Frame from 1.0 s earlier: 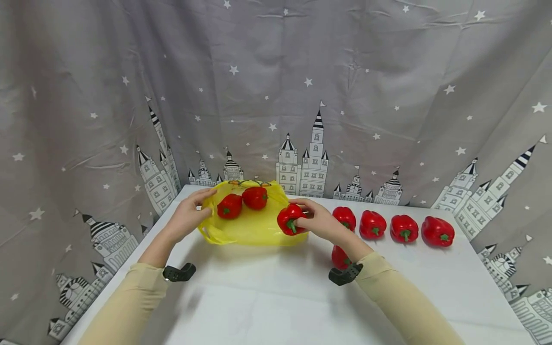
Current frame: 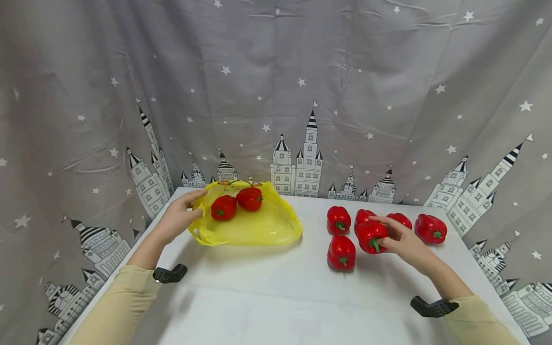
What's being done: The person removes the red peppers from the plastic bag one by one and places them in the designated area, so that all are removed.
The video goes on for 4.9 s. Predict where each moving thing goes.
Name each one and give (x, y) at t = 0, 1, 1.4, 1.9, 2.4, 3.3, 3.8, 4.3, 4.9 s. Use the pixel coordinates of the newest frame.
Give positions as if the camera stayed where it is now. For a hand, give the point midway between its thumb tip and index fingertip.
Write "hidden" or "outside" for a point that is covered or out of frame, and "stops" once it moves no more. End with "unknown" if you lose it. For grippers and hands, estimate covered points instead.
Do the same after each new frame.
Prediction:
red bell pepper: (372, 237) (377, 256) stops
right hand: (363, 229) (367, 248) (366, 248) (368, 249) (369, 251) (378, 248) (372, 226) (325, 222) (264, 216)

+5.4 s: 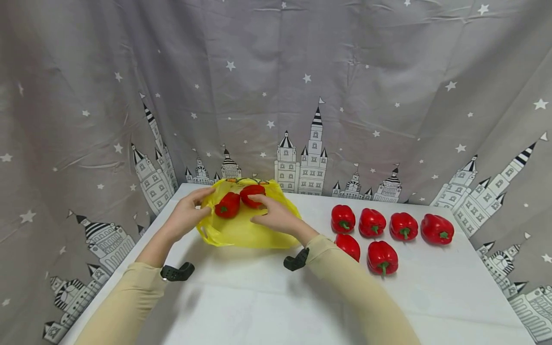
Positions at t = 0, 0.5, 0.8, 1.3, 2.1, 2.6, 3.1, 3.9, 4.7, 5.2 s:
red bell pepper: (228, 205) (228, 205) (228, 207) (225, 211) (223, 215) (225, 219) (242, 224) (257, 225) stops
left hand: (203, 198) (204, 199) (204, 202) (203, 203) (201, 203) (200, 203) (201, 203) (203, 207) stops
right hand: (239, 207) (227, 205) (223, 204) (217, 207) (216, 210) (213, 215) (230, 219) (248, 221) stops

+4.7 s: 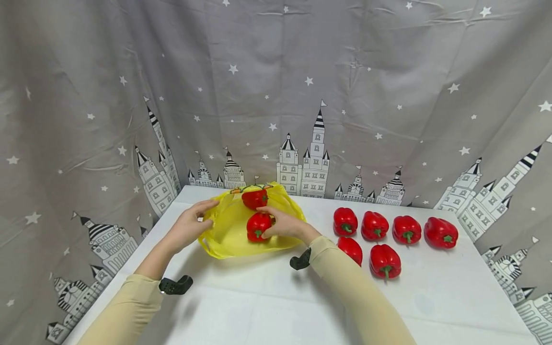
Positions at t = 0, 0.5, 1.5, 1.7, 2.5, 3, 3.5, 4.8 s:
red bell pepper: (259, 227) (259, 227) (265, 222) (271, 219) (320, 218) (361, 224) (403, 233) (421, 263)
right hand: (249, 221) (249, 223) (255, 217) (262, 214) (310, 214) (351, 221) (392, 230) (410, 260)

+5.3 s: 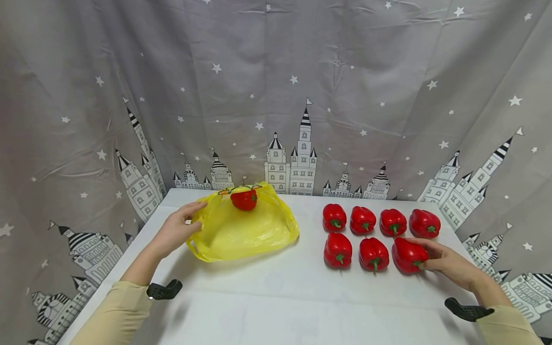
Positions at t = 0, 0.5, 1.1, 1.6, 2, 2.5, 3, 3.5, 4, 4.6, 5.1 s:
right hand: (400, 252) (403, 250) (420, 238) (354, 223) (286, 224) (250, 216) (243, 206) (240, 201) (233, 203) (237, 203) (232, 207)

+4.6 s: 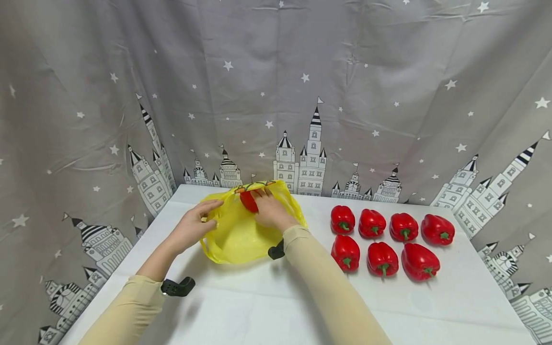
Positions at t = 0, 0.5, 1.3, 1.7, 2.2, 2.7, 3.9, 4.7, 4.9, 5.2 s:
red bell pepper: (251, 200) (252, 201) (253, 203) (257, 207) (255, 208) (254, 214) (258, 224) (258, 224) (259, 223) (267, 221)
right hand: (244, 201) (240, 205) (241, 210) (247, 211) (249, 204) (249, 209) (247, 220) (246, 222) (247, 221) (254, 218)

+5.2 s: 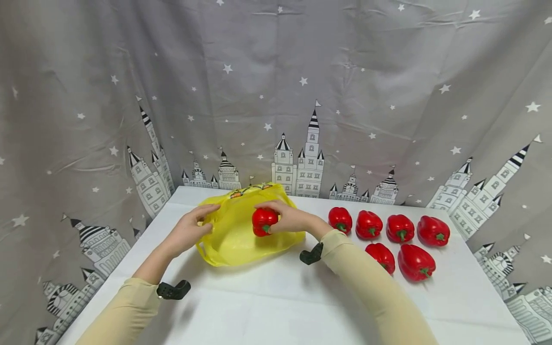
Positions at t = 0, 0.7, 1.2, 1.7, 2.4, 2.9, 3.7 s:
red bell pepper: (265, 221) (306, 217) (350, 221) (399, 227) (452, 246) (456, 263) (453, 262)
right hand: (252, 219) (293, 214) (337, 219) (386, 224) (438, 241) (441, 260) (440, 259)

